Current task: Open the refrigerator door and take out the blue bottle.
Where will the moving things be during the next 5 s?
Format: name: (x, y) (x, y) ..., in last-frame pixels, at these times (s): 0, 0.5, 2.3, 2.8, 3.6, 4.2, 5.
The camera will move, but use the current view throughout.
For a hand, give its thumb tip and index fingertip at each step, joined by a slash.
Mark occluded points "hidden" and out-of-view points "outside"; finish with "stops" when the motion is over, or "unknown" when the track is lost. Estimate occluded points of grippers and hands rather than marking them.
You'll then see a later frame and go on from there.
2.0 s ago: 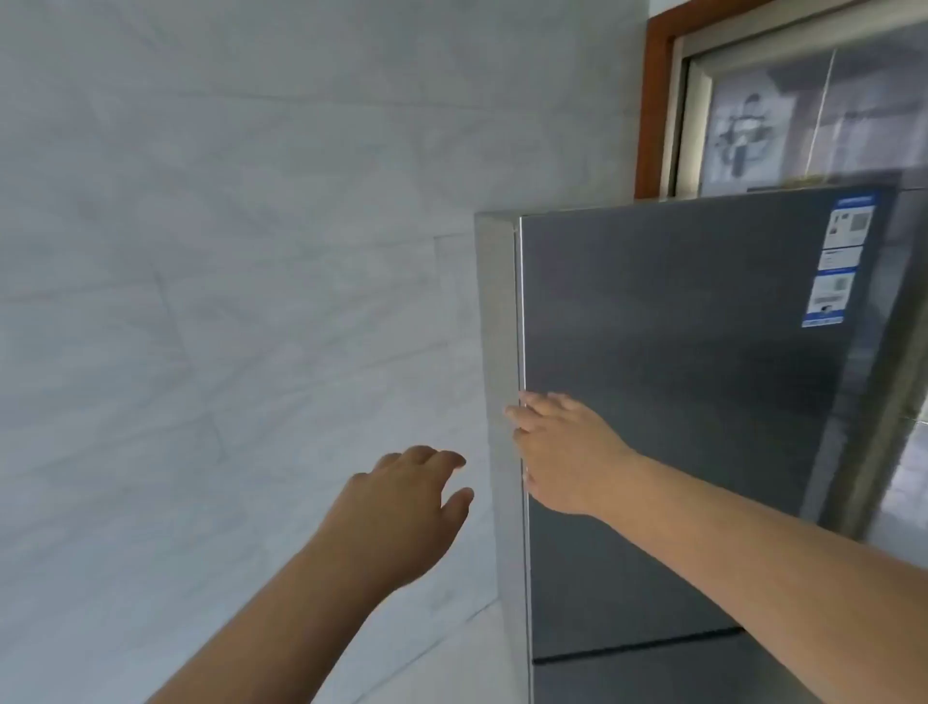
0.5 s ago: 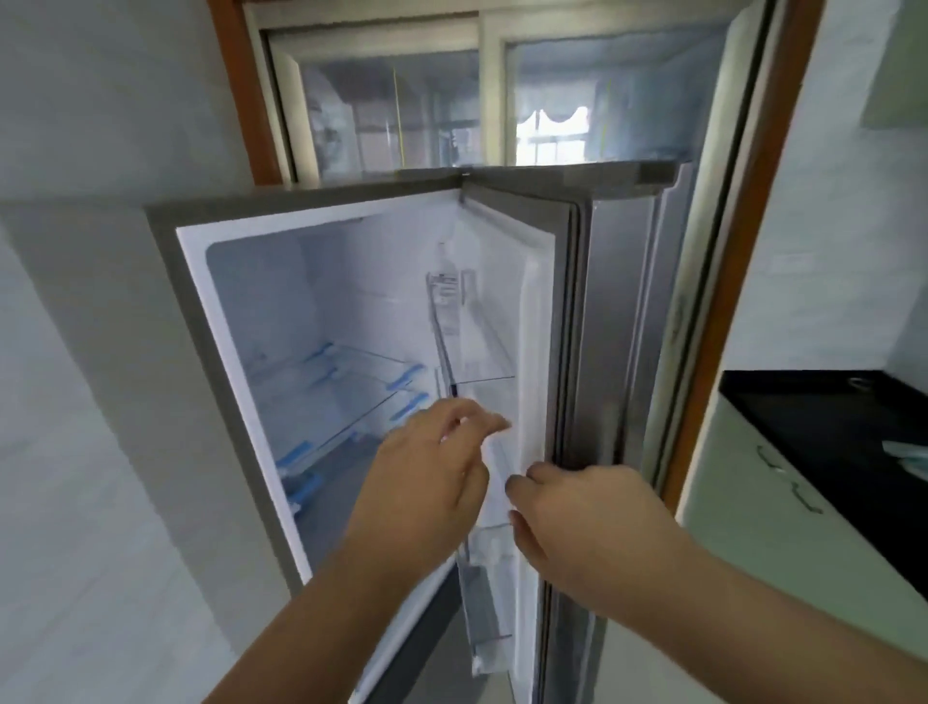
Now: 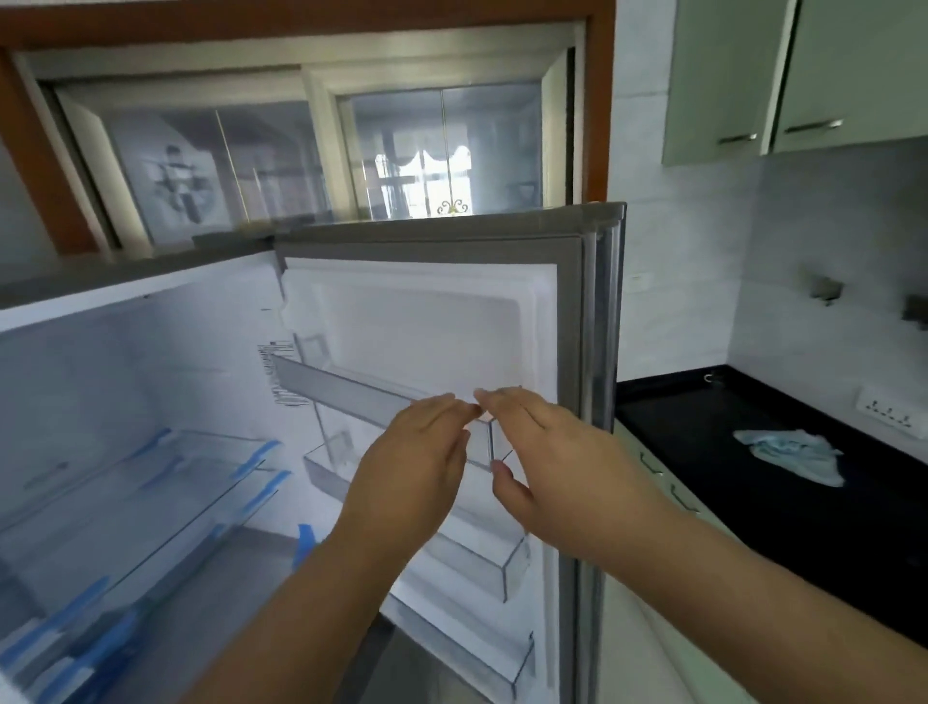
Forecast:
gray upper refrigerator door: (442, 457) (464, 420) (411, 521) stops
blue plastic bottle: (87, 660) (87, 660) hidden hidden (234, 631) (212, 561) (198, 488)
light blue bottle cap: hidden hidden hidden hidden hidden (243, 514) (144, 441)
left hand: (455, 443)/(470, 412) (542, 393)/(543, 345) unknown
right hand: (489, 462)/(477, 393) (577, 381)/(572, 325) (234, 619)/(222, 587) (240, 611)/(227, 587) (265, 652)/(223, 609) (235, 590)/(239, 507) (204, 516)/(185, 504)

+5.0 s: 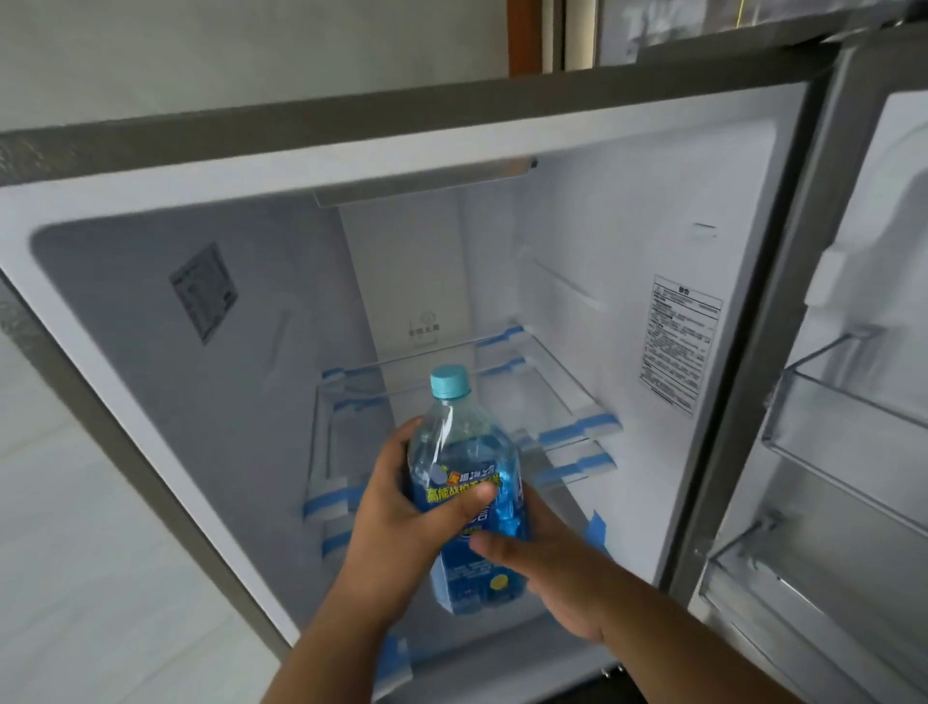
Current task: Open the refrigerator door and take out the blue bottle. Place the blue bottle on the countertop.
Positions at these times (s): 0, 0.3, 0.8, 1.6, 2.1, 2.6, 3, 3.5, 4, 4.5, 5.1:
blue plastic bottle: (467, 501) (459, 509) (515, 639) hidden hidden hidden hidden hidden hidden hidden hidden
light blue bottle cap: (450, 382) (441, 404) (545, 520) hidden hidden hidden hidden hidden hidden hidden hidden
left hand: (491, 496)/(445, 433) (479, 515)/(446, 443) (539, 669)/(555, 557) unknown
right hand: (460, 541)/(465, 478) (459, 595)/(466, 501) outside/(562, 629) unknown

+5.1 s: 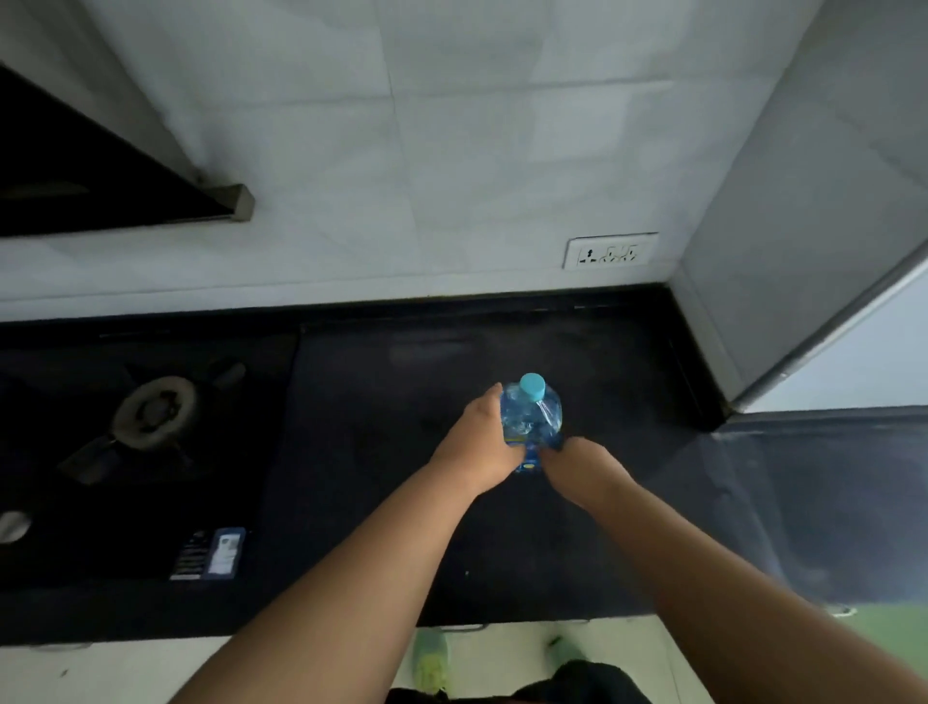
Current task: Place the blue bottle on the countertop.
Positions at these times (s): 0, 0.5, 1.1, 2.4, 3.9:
blue plastic bottle: (531, 421) (537, 441) hidden hidden hidden
light blue bottle cap: (532, 386) (540, 411) hidden hidden hidden
left hand: (528, 453)/(509, 392) (349, 533)/(324, 502) unknown
right hand: (545, 452)/(552, 461) (373, 499)/(359, 469) outside unknown

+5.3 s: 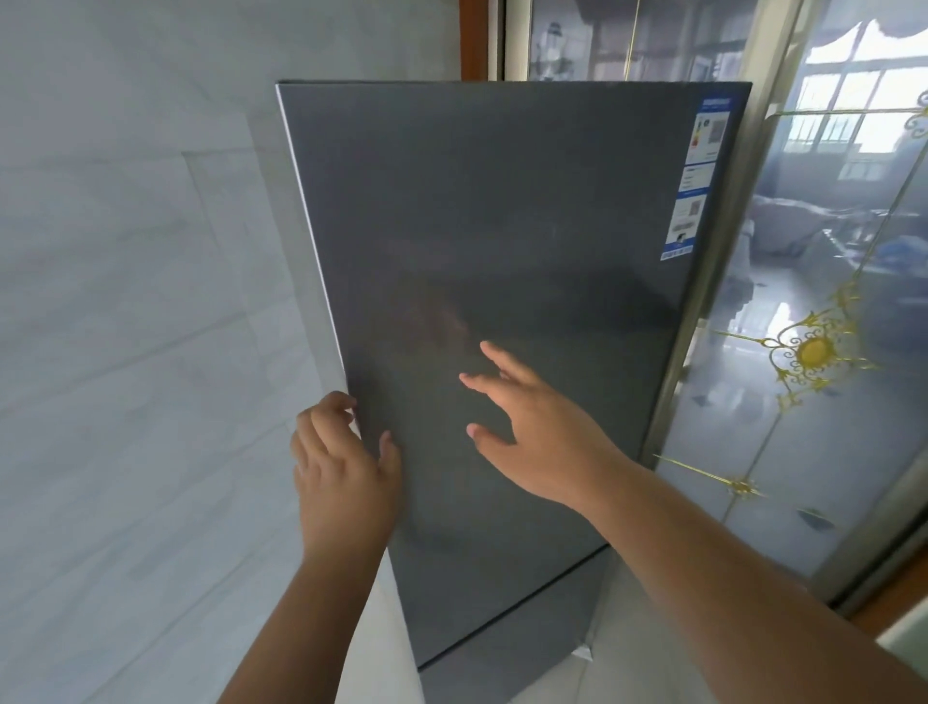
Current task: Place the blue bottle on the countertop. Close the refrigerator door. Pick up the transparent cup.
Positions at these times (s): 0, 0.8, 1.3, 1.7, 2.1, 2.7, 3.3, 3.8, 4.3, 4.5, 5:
gray upper refrigerator door: (500, 334) (711, 429) hidden hidden hidden hidden hidden hidden hidden hidden hidden
left hand: (382, 445)/(353, 411) outside outside outside outside outside outside outside outside outside outside
right hand: (470, 422)/(459, 368) outside outside outside outside outside outside outside outside outside outside

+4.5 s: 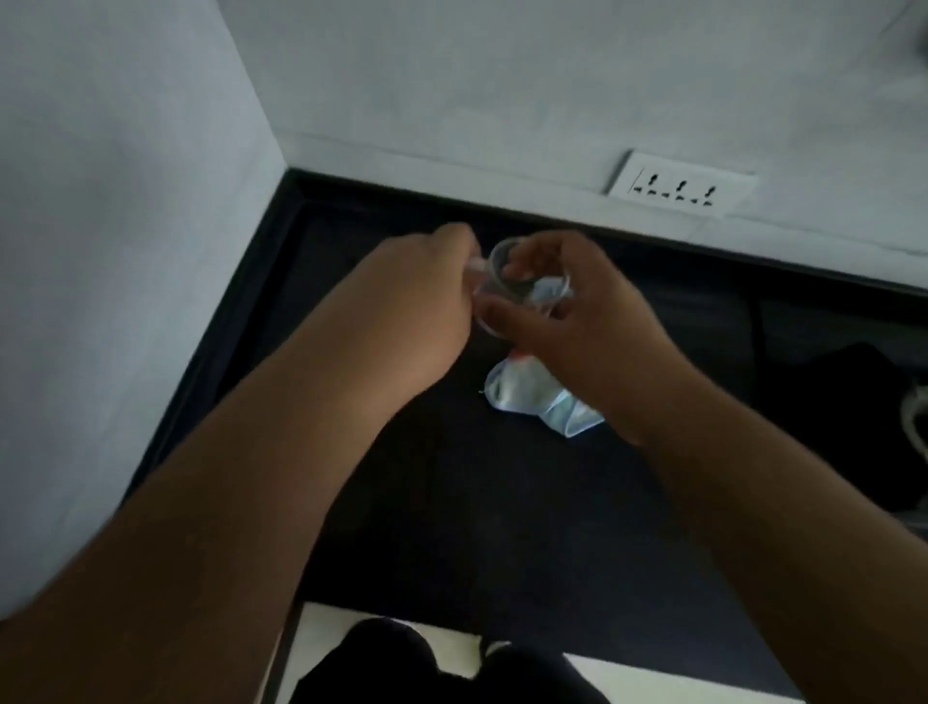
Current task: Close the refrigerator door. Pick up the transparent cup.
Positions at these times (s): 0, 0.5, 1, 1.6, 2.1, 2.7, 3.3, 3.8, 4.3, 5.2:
small transparent cup with handle: (522, 283) (598, 358) outside hidden hidden hidden hidden hidden outside outside
left hand: (466, 284)/(472, 286) (545, 356)/(549, 360) (877, 657)/outside unknown
right hand: (469, 305)/(503, 265) (536, 399)/(582, 327) outside unknown

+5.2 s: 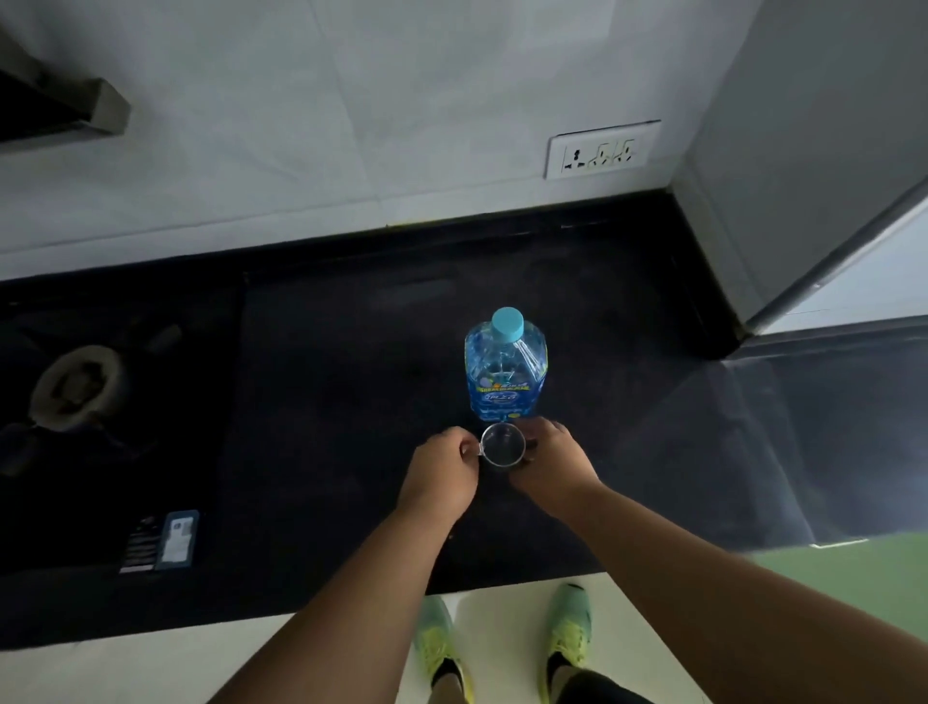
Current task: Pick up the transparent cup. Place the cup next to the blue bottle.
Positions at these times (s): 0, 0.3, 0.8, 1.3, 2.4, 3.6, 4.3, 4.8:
blue plastic bottle: (506, 370) (506, 370) (515, 360) (520, 300) hidden hidden (316, 277) (429, 295)
light blue bottle cap: (508, 322) (508, 322) (520, 317) (593, 121) hidden hidden (414, 114) (503, 216)
left hand: (473, 444)/(475, 442) (489, 422)/(464, 362) (507, 402)/(477, 299) (594, 380)/(494, 212) unknown
right hand: (510, 469)/(509, 432) (513, 414)/(552, 332) (506, 391)/(529, 305) (515, 289)/(530, 190) unknown

